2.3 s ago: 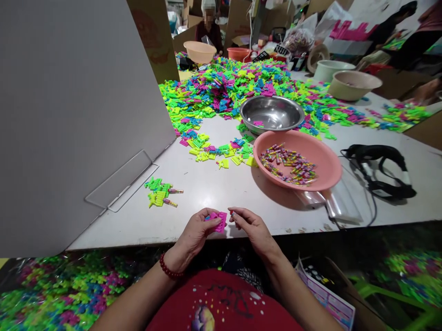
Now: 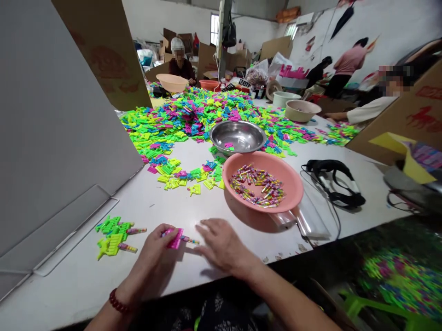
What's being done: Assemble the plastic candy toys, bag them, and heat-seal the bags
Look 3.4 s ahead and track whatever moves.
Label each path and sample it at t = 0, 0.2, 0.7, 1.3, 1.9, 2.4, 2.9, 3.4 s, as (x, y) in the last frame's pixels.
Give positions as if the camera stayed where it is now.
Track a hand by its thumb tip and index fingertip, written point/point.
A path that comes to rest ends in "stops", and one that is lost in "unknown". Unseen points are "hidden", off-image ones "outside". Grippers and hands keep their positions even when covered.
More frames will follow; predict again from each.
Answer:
pink plastic toy: (174, 238) (148, 240) stops
small candy tube: (190, 240) (158, 252) stops
yellow plastic toy: hidden (196, 188) (196, 187) (180, 229) (187, 255) (185, 252) (186, 256) (190, 254)
small candy tube: hidden hidden hidden (212, 231) (203, 239) (209, 240) (207, 245) (208, 245)
left hand: (181, 231)/(177, 235) (163, 214)/(161, 215) (202, 193)/(194, 184) (186, 232)/(183, 220) (191, 255)/(194, 242) (195, 245)/(191, 242) (198, 248)/(196, 248) (201, 245)/(198, 246)
right hand: (198, 245)/(199, 228) (248, 191)/(247, 195) (254, 194)/(252, 192) (215, 226)/(219, 226) (199, 242)/(200, 239) (202, 244)/(199, 233) (206, 242)/(200, 242) (209, 239)/(203, 243)

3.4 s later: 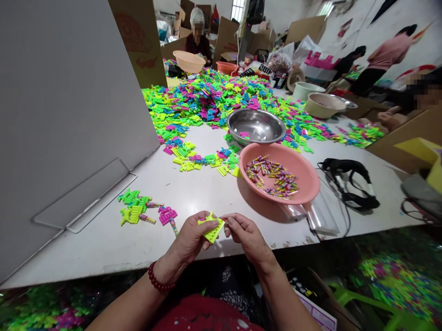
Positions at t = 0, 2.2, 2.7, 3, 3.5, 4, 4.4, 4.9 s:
yellow plastic toy: (212, 228) hidden hidden hidden (205, 239) (201, 236) (203, 233) (205, 229)
small candy tube: (226, 223) hidden hidden hidden (218, 229) (216, 226) (217, 222) hidden
right hand: (227, 218)/(220, 222) (218, 219)/(214, 222) (216, 216)/(213, 224) unknown

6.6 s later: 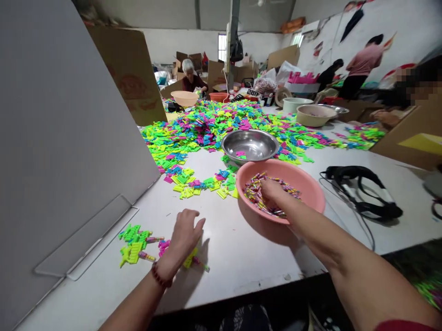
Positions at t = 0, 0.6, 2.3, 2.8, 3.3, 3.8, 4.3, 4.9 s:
yellow plastic toy: (222, 192) (219, 192) (205, 261) (190, 235) stops
small candy tube: hidden (244, 223) (221, 263) (201, 245) stops
green plastic toy: hidden hidden hidden hidden hidden (212, 230) (202, 275) (202, 274)
small candy tube: hidden hidden hidden hidden hidden (232, 229) (217, 260) (218, 269)
left hand: (200, 218)/(199, 216) (225, 199)/(219, 192) (207, 259)/(197, 257) (192, 226)/(189, 225) (211, 182)/(210, 180) (213, 225)/(210, 216) (200, 265)/(199, 261) (205, 282)/(198, 263)

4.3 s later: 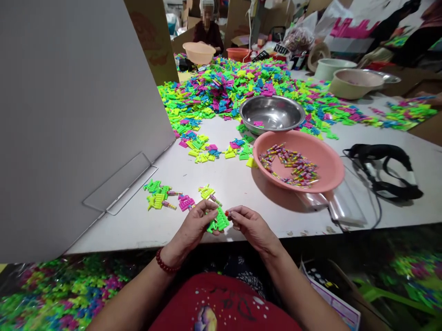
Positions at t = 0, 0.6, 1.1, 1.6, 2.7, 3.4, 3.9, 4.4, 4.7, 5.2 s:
green plastic toy: (218, 221) (218, 220) (219, 222) (217, 222) hidden hidden (164, 178) stops
small candy tube: (229, 214) (229, 220) (230, 223) (231, 226) hidden hidden (171, 185) stops
yellow plastic toy: hidden hidden hidden hidden (231, 151) (230, 152) (229, 196) (193, 182) (205, 189) (211, 196)
handful of candy tubes: hidden hidden hidden hidden hidden hidden (273, 149) (244, 164) (220, 177) (235, 181)
left hand: (220, 211)/(217, 210) (223, 223)/(216, 211) (225, 223)/(218, 214) (224, 222)/(218, 216) (223, 158)/(224, 160) (233, 155)/(231, 149) (228, 201)/(229, 197) (193, 184)/(193, 185) (208, 191)/(206, 188) (214, 199)/(211, 193)
right hand: (231, 214)/(227, 214) (232, 219)/(229, 218) (233, 222)/(230, 221) (229, 224)/(228, 226) (262, 161)/(267, 164) (292, 151)/(297, 150) (277, 159)/(278, 154) unknown

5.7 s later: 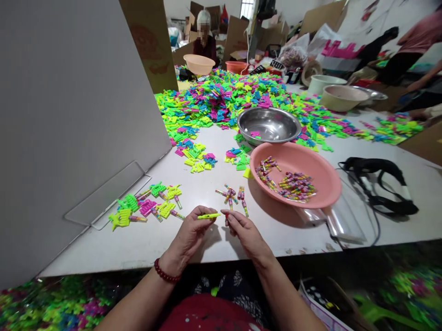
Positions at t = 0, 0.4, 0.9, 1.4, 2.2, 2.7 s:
yellow plastic toy: (209, 216) (208, 222) (210, 238) stops
small candy tube: (227, 215) (226, 227) (224, 232) (224, 235) (224, 241) (224, 240)
left hand: (215, 220)/(210, 214) (217, 229)/(206, 213) (200, 211)/(210, 220) (217, 236)/(209, 227) (220, 239)/(213, 233) (218, 235)/(211, 230)
right hand: (227, 217)/(220, 213) (225, 227)/(220, 220) (226, 233)/(223, 227) (228, 237)/(225, 231) (226, 242)/(223, 237) (226, 240)/(224, 236)

